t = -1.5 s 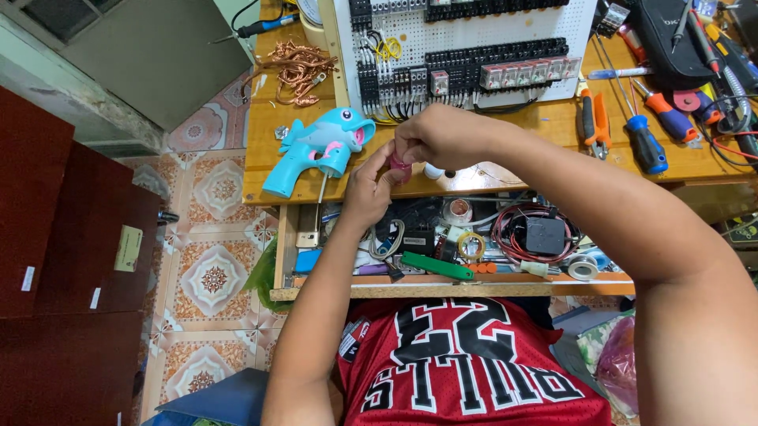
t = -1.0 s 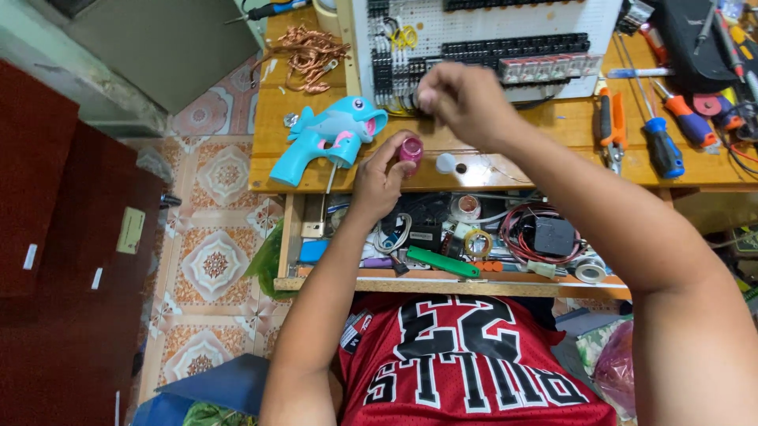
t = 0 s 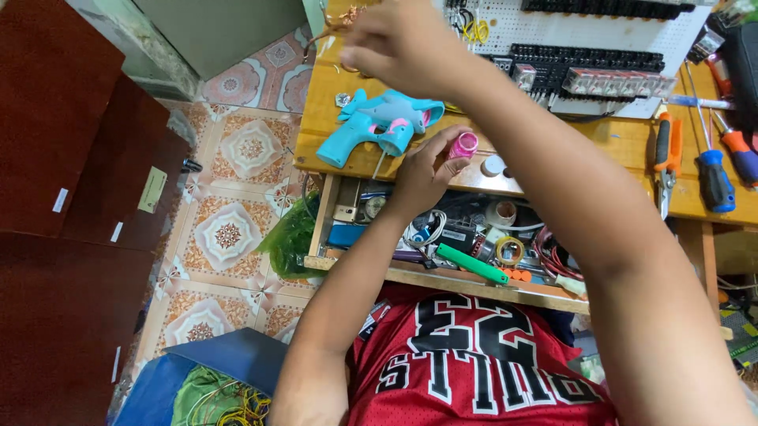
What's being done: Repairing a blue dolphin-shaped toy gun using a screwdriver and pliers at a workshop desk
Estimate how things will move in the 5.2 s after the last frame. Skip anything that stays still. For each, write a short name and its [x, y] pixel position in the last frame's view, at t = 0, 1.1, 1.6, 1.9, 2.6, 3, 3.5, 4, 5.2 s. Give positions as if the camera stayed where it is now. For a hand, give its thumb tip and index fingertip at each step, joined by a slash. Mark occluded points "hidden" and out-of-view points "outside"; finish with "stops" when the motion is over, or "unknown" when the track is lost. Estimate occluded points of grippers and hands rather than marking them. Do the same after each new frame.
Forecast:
blue dolphin-shaped toy bubble gun: [381, 118] [381, 118] [376, 110] [373, 102] [396, 63] [414, 69] [429, 81] [437, 88] [471, 84]
small pink bubble solution bottle: [463, 148] [459, 151] [461, 147] [464, 146] [455, 160] [457, 160] [466, 154] [475, 148] [493, 151]
left hand: [466, 158]/[465, 129] [438, 148]/[417, 100] [350, 145]/[329, 110] [355, 135]/[331, 101] [409, 122]/[376, 102] [425, 129]/[384, 99] [432, 140]/[387, 106] [441, 145]/[398, 113] [480, 147]/[430, 116]
right hand: [342, 57]/[361, 59] [455, 171]/[464, 133] [457, 168]/[467, 129] [460, 164]/[471, 125] [451, 179]/[458, 139] [453, 177]/[461, 138] [456, 171]/[471, 131] [464, 160]/[481, 117] [518, 133]/[490, 131]

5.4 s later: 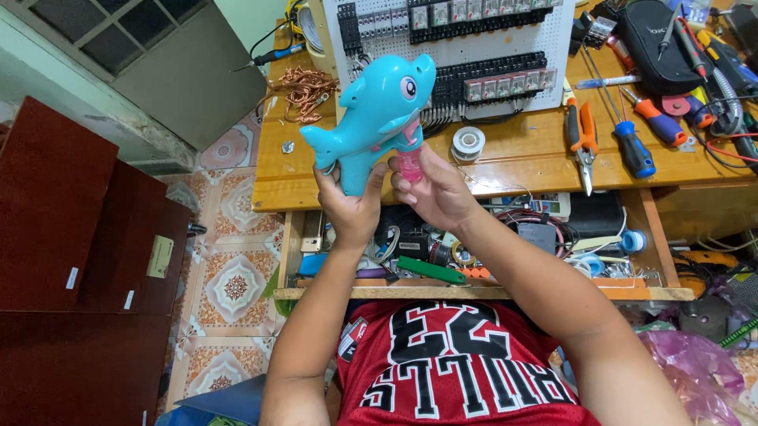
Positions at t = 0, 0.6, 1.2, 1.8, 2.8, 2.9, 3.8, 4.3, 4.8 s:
blue dolphin-shaped toy bubble gun: [374, 114] [375, 115] [371, 114] [374, 125] [270, 139] [269, 148] [209, 193] [239, 191] [254, 195]
small pink bubble solution bottle: [410, 164] [412, 165] [412, 162] [412, 171] [274, 185] [263, 187] [200, 241] [232, 246] [255, 256]
left hand: [387, 163]/[342, 148] [387, 167]/[343, 155] [387, 169]/[339, 154] [391, 178]/[342, 165] [306, 210]/[271, 190] [285, 233]/[254, 208] [126, 340]/[101, 349] [126, 335]/[104, 344] [129, 335]/[109, 343]
right hand: [426, 145]/[401, 148] [426, 143]/[400, 153] [414, 160]/[399, 154] [422, 156]/[401, 172] [305, 206]/[291, 175] [295, 206]/[288, 202] [213, 223]/[226, 235] [260, 224]/[254, 219] [288, 225]/[265, 218]

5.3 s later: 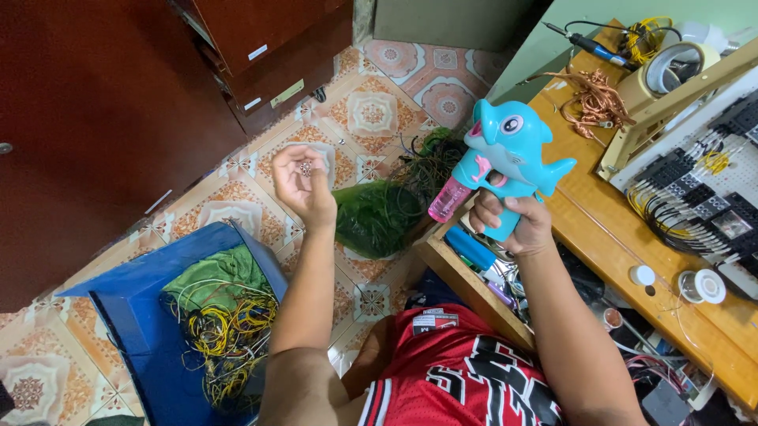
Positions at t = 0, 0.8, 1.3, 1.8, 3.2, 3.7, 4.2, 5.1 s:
blue dolphin-shaped toy bubble gun: [510, 156] [520, 163] [526, 175] [526, 175] [524, 173] [525, 173] [535, 156] [584, 149]
small pink bubble solution bottle: [449, 200] [455, 211] [469, 226] [470, 227] [466, 226] [469, 227] [465, 202] [495, 191]
left hand: [321, 159]/[309, 147] [465, 227]/[460, 199] [484, 249]/[469, 219] [483, 249]/[468, 221] [481, 249]/[468, 219] [481, 249]/[468, 219] [463, 214]/[448, 173] [452, 201]/[442, 169]
right hand: [507, 205]/[493, 182] [519, 215]/[503, 190] [532, 224]/[512, 201] [533, 226]/[512, 201] [531, 225]/[508, 195] [530, 225]/[505, 190] [527, 215]/[515, 191] [562, 211]/[551, 181]

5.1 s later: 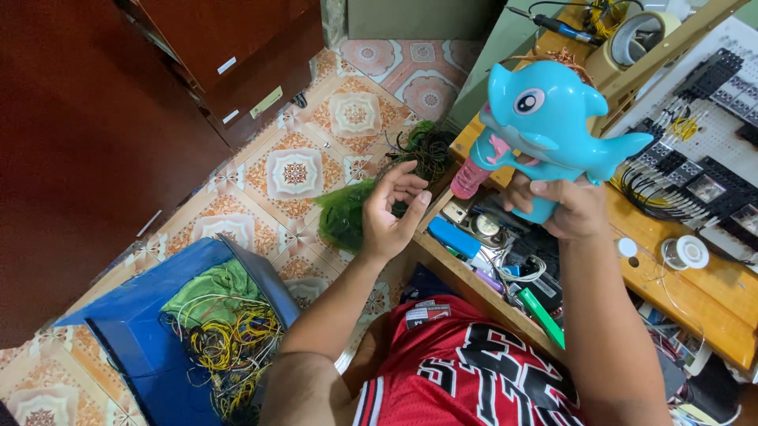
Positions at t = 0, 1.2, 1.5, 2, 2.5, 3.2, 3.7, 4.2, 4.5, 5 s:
blue dolphin-shaped toy bubble gun: [548, 128] [547, 140] [541, 143] [559, 144] [545, 167] [544, 162] [545, 164] [553, 182] [556, 187] [548, 182]
small pink bubble solution bottle: [468, 179] [471, 187] [481, 186] [487, 195] [483, 216] [479, 219] [481, 221] [496, 252] [498, 259] [487, 246]
left hand: [426, 192]/[414, 162] [426, 192]/[415, 164] [430, 193]/[419, 165] [440, 194]/[429, 165] [532, 174]/[518, 135] [473, 129]/[502, 141] [472, 127]/[499, 133] [523, 191]/[532, 160] [536, 200]/[549, 175] [536, 190]/[548, 174]
right hand: [534, 191]/[521, 163] [520, 194]/[511, 176] [525, 197]/[518, 181] [544, 202]/[536, 178] [528, 221]/[524, 206] [545, 212]/[521, 191] [545, 214]/[527, 199] [564, 238]/[534, 209] [564, 242]/[536, 211] [555, 239]/[533, 214]

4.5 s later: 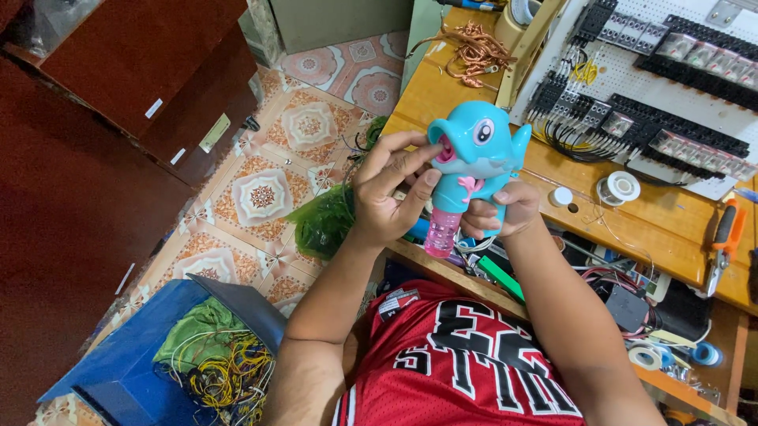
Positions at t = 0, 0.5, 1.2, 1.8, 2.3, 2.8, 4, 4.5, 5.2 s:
blue dolphin-shaped toy bubble gun: [477, 153] [468, 150] [460, 148] [461, 147] [462, 148] [463, 148] [466, 147] [472, 148] [473, 147]
small pink bubble solution bottle: [442, 233] [427, 223] [423, 223] [425, 223] [424, 224] [425, 224] stops
right hand: [499, 202]/[464, 179] [488, 201]/[461, 183] [482, 199]/[450, 172] [483, 200]/[448, 172] [483, 200]/[449, 172] [484, 201]/[452, 176] [486, 200]/[451, 173] [492, 202]/[461, 183] [493, 202]/[466, 185]

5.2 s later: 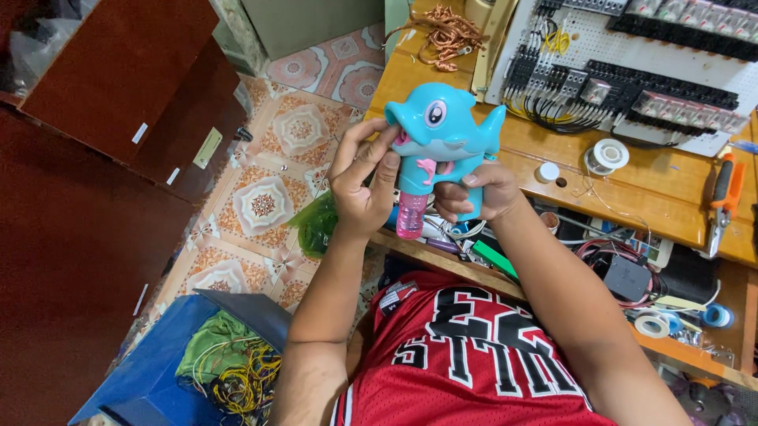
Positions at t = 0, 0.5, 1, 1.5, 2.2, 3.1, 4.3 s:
blue dolphin-shaped toy bubble gun: [444, 133] [453, 111] [434, 113] [460, 96] [466, 92] [501, 81] [500, 83]
small pink bubble solution bottle: [411, 215] [401, 164] [414, 142] [425, 125] [431, 116] [445, 113] [445, 118]
left hand: [390, 151]/[395, 123] [421, 162]/[392, 113] [425, 131]/[428, 121] [443, 128]/[446, 101] [451, 121]/[434, 102] [455, 128]/[441, 87] [460, 126]/[441, 89]
right hand: [471, 186]/[442, 173] [452, 166]/[436, 149] [425, 148]/[429, 125] [452, 136]/[454, 152] [456, 130]/[455, 141] [470, 119]/[468, 126] [479, 122]/[480, 122]

